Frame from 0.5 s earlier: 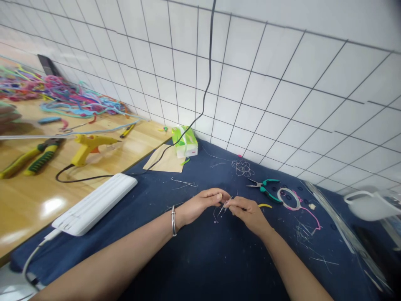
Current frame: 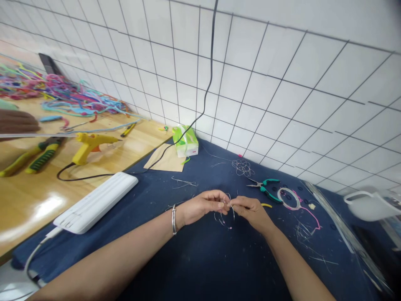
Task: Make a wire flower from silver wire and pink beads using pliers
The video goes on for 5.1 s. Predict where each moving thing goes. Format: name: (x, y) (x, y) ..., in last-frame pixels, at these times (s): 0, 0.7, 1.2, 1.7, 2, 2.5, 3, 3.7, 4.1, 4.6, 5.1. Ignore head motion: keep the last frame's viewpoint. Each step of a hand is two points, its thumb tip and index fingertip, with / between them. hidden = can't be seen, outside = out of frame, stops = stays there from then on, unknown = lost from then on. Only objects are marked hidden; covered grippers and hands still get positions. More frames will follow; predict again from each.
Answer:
left hand: (224, 206)/(230, 202) (227, 205)/(229, 206) (226, 208)/(228, 209) (225, 207)/(228, 210) (226, 204)/(227, 207) (227, 205)/(227, 205) (223, 201)/(224, 201) stops
right hand: (234, 207)/(228, 207) (232, 210)/(229, 214) (232, 209)/(229, 214) (233, 208)/(230, 214) (237, 203)/(233, 198) (237, 204)/(232, 201) (240, 195)/(235, 197) (237, 202)/(235, 203) (238, 199)/(234, 202) (235, 200)/(232, 202) (238, 200)/(233, 198)

